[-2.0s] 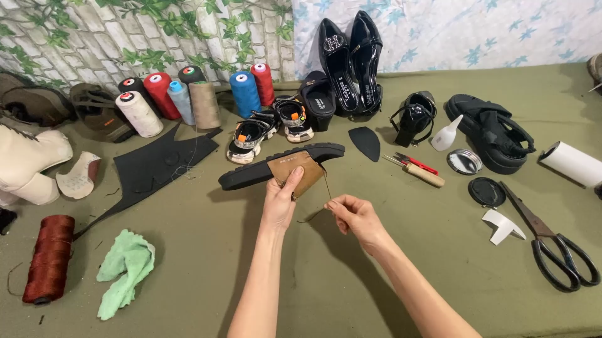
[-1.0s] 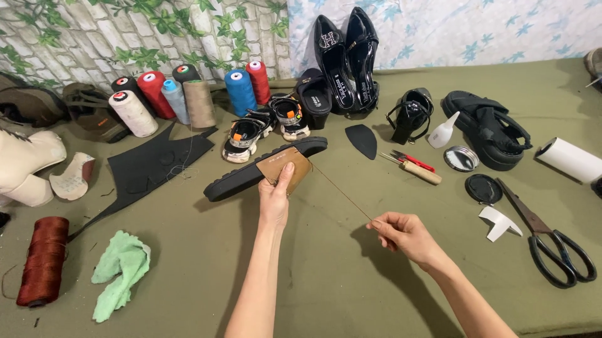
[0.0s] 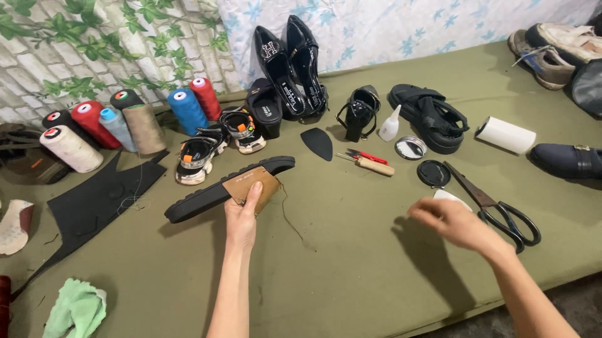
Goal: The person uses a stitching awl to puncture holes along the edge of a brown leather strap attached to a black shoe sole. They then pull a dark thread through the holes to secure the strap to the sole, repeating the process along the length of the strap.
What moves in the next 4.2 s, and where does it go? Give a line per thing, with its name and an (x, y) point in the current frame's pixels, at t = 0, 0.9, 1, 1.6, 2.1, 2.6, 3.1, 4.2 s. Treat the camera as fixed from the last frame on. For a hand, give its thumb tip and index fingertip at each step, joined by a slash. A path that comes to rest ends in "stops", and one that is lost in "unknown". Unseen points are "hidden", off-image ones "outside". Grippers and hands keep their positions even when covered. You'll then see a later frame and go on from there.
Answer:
black slide sandal with brown leather strap: (239, 190) (253, 193) (253, 192) (249, 193) (241, 188) (235, 184) (234, 188) (243, 189)
wooden-handled stitching awl: (371, 164) (367, 170) (367, 170) (326, 207) (323, 212) (322, 216) (317, 217) (308, 188)
dark brown thread: (292, 223) (292, 223) (292, 223) (292, 223) (292, 223) (292, 223) (292, 223) (277, 222)
left hand: (260, 182)/(258, 175) (268, 190)/(268, 192) (268, 189)/(269, 191) (266, 189)/(268, 189) (243, 183)/(245, 181) (204, 179)/(221, 169) (234, 178)/(230, 204) (249, 182)/(253, 193)
right hand: (413, 214)/(410, 215) (376, 178)/(380, 170) (376, 181)/(381, 171) (337, 219)/(333, 206) (333, 222)/(328, 208) (333, 225)/(328, 212) (326, 226)/(322, 214) (284, 187)/(281, 197)

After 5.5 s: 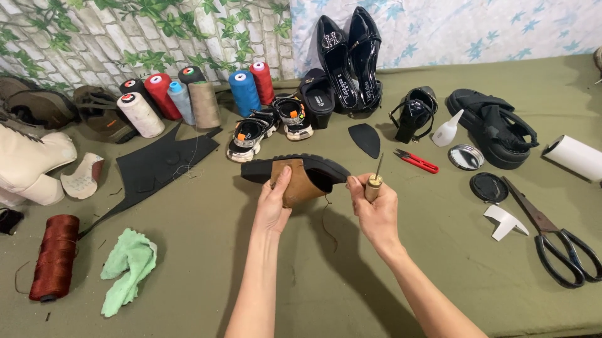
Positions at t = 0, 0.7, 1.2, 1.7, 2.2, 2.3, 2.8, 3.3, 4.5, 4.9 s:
black slide sandal with brown leather strap: (296, 177) (303, 177) (308, 176) (316, 182) (321, 183) (321, 184) (322, 180) (321, 178) (318, 184) (316, 186)
wooden-handled stitching awl: (373, 187) (397, 189) (369, 206) (367, 203) (367, 206) (370, 204) (375, 186) (375, 181) (383, 214) (389, 185)
dark brown thread: (325, 220) (324, 224) (327, 221) (330, 229) (330, 229) (330, 229) (321, 191) (297, 186) (267, 208) (267, 208)
left hand: (289, 165)/(297, 168) (299, 176)/(307, 178) (307, 183)/(314, 184) (328, 183)/(335, 187) (333, 187)/(340, 190) (336, 186)/(342, 190) (302, 163)/(326, 183) (281, 180)/(281, 177) (339, 190)/(332, 192) (337, 190)/(332, 195)
right hand: (352, 180)/(348, 190) (378, 184)/(370, 190) (355, 200)/(351, 191) (350, 200)/(347, 196) (351, 203)/(352, 196) (354, 200)/(353, 195) (354, 185)/(356, 187) (356, 181)/(358, 185) (368, 226)/(368, 219) (393, 193)/(394, 180)

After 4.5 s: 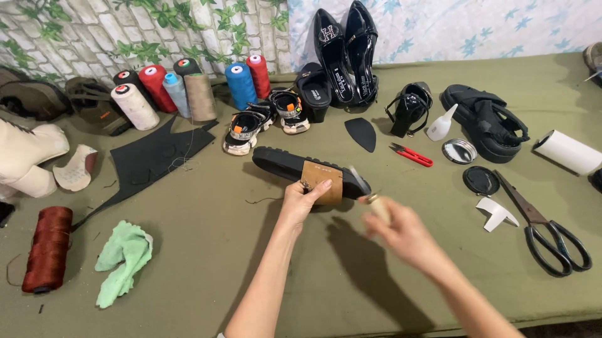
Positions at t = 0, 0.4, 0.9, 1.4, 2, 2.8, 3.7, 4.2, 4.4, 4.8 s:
wooden-handled stitching awl: (377, 206) (384, 175) (358, 180) (355, 180) (354, 179) (350, 177) stops
right hand: (363, 217)/(363, 210) (387, 183)/(388, 171) (372, 183)/(385, 191) (367, 180)/(380, 185) (365, 178)/(377, 181) (367, 181)/(381, 186) stops

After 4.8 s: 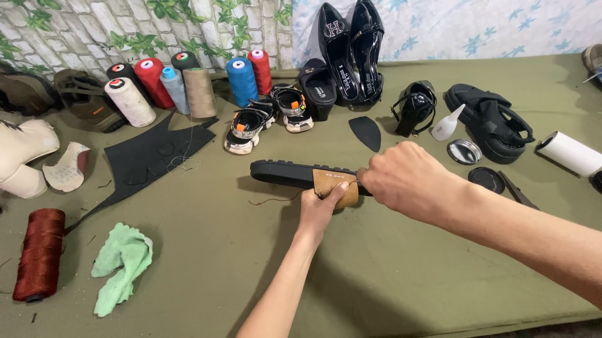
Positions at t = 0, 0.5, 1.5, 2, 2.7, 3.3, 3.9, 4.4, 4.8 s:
black slide sandal with brown leather strap: (321, 180) (320, 181) (321, 179) (321, 180) (321, 180) (321, 181) (320, 181) (322, 181) (328, 167)
wooden-handled stitching awl: (360, 178) (356, 178) (357, 177) (361, 177) (361, 175) (357, 177) (358, 176) (365, 173) (404, 200)
right hand: (378, 184)/(393, 185) (372, 181)/(389, 182) (370, 170)/(383, 170) (373, 169)/(388, 173) (372, 168)/(384, 173) (368, 166)/(378, 173) (368, 166)/(378, 171) (369, 168)/(379, 164) (404, 204)/(406, 199)

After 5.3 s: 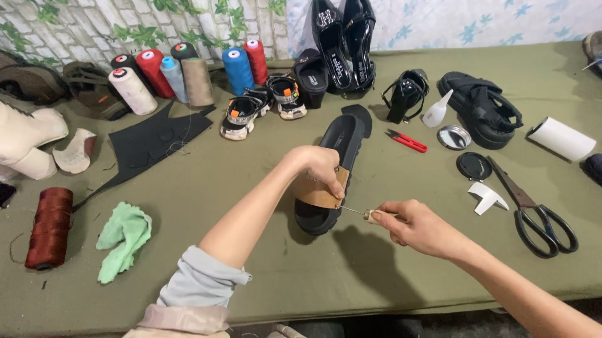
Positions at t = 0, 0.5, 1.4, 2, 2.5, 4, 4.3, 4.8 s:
black slide sandal with brown leather strap: (332, 177) (335, 189) (337, 181) (324, 170) (318, 174) (340, 175) (330, 179) (324, 174)
wooden-handled stitching awl: (374, 217) (377, 225) (368, 230) (333, 218) (323, 228) (384, 237) (363, 237) (338, 227)
left hand: (340, 197)/(328, 180) (354, 200)/(344, 182) (309, 207)/(301, 213) (305, 191)/(301, 192) (277, 195)/(293, 189) (330, 198)/(339, 204) (313, 201)/(319, 203) (310, 194)/(304, 195)
right hand: (378, 214)/(371, 227) (381, 220)/(374, 237) (367, 220)/(367, 239) (336, 216)/(328, 225) (324, 228)/(316, 236) (389, 232)/(371, 240) (367, 232)/(350, 241) (343, 226)/(330, 234)

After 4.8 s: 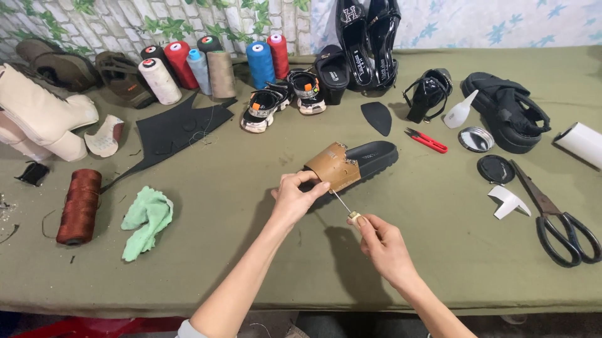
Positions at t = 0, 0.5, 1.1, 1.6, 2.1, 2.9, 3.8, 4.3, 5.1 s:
black slide sandal with brown leather strap: (344, 167) (334, 158) (328, 144) (322, 135) (318, 132) (314, 127) stops
wooden-handled stitching awl: (356, 220) (336, 210) (328, 181) (320, 162) (315, 155) hidden hidden hidden hidden
left hand: (329, 186)/(323, 187) (315, 181)/(309, 177) (305, 159)/(302, 166) (301, 152)/(299, 160) (301, 152)/(300, 159) (294, 149)/(295, 158) stops
right hand: (361, 219)/(347, 227) (339, 210)/(333, 216) (333, 194)/(334, 182) (332, 162)/(336, 166) (332, 156)/(338, 164) (315, 146)/(326, 152) (317, 144)/(323, 151) (314, 144)/(324, 150) (319, 148)/(324, 157)

